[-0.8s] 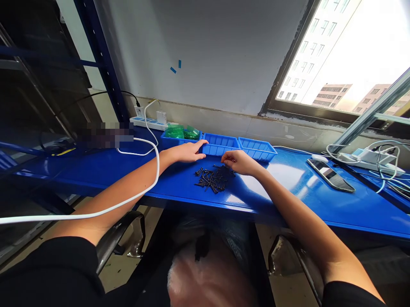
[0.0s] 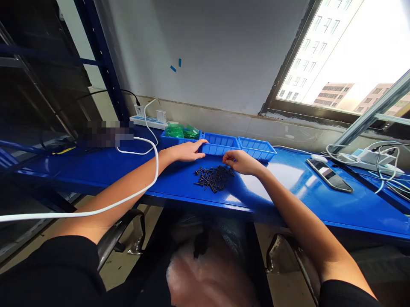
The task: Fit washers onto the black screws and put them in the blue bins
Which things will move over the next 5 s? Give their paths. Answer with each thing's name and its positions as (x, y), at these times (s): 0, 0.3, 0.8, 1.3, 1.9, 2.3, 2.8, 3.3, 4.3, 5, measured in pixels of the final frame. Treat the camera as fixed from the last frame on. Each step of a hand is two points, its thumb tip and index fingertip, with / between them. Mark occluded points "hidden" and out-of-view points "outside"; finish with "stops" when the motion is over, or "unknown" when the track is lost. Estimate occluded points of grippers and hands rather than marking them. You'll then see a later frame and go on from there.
left hand: (204, 156)/(206, 143) (204, 156)/(206, 143) (203, 154)/(207, 142) (210, 158)/(215, 157) (211, 160)/(208, 164) (211, 160)/(208, 164) (212, 162)/(212, 165) stops
right hand: (228, 162)/(222, 165) (223, 163)/(217, 166) (222, 160)/(215, 163) (222, 158)/(214, 162) (219, 164)/(210, 167) (218, 164)/(210, 167) (219, 162)/(211, 164) (213, 165)/(214, 168) (214, 166)/(217, 170) (214, 166)/(217, 170)

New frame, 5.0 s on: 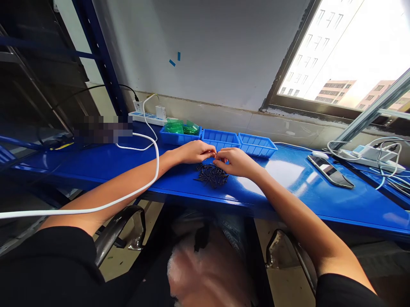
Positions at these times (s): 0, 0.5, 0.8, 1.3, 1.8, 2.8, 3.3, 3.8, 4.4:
right hand: (214, 162)/(217, 166) (215, 159)/(223, 168) (217, 159)/(227, 168) (214, 159)/(223, 168) (215, 159)/(225, 168) (214, 160)/(225, 165) (218, 153)/(216, 150) stops

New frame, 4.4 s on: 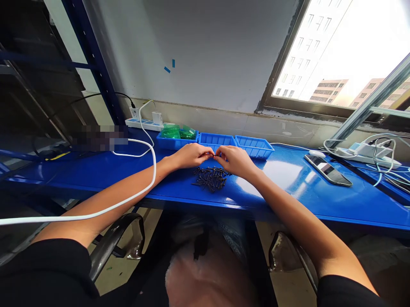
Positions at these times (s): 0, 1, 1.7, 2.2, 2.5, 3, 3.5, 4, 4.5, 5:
left hand: (210, 156)/(213, 158) (210, 158)/(212, 159) (211, 156)/(205, 161) (209, 158)/(205, 162) (209, 156)/(207, 160) stops

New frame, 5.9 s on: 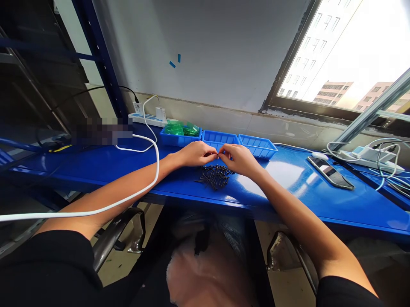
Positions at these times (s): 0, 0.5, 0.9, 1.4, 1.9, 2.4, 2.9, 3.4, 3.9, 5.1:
left hand: (215, 157)/(214, 162) (217, 159)/(218, 160) (216, 160)/(219, 159) (216, 157)/(213, 161) (215, 156)/(209, 161) (215, 158)/(210, 162) (216, 155)/(213, 159) (215, 159)/(213, 162) (216, 154)/(207, 160) (208, 151)/(203, 157)
right hand: (220, 156)/(218, 156) (220, 157)/(219, 158) (222, 155)/(220, 156) (237, 142)/(236, 145) (221, 155)/(220, 156) stops

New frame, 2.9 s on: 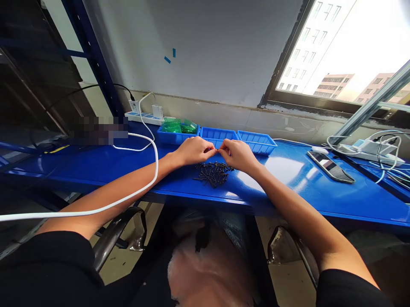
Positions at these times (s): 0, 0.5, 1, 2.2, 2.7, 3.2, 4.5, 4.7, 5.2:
left hand: (215, 152)/(212, 156) (214, 156)/(212, 159) (214, 151)/(205, 157) (207, 148)/(202, 154) (206, 152)/(201, 154) (208, 153)/(211, 153) (213, 150)/(211, 151) stops

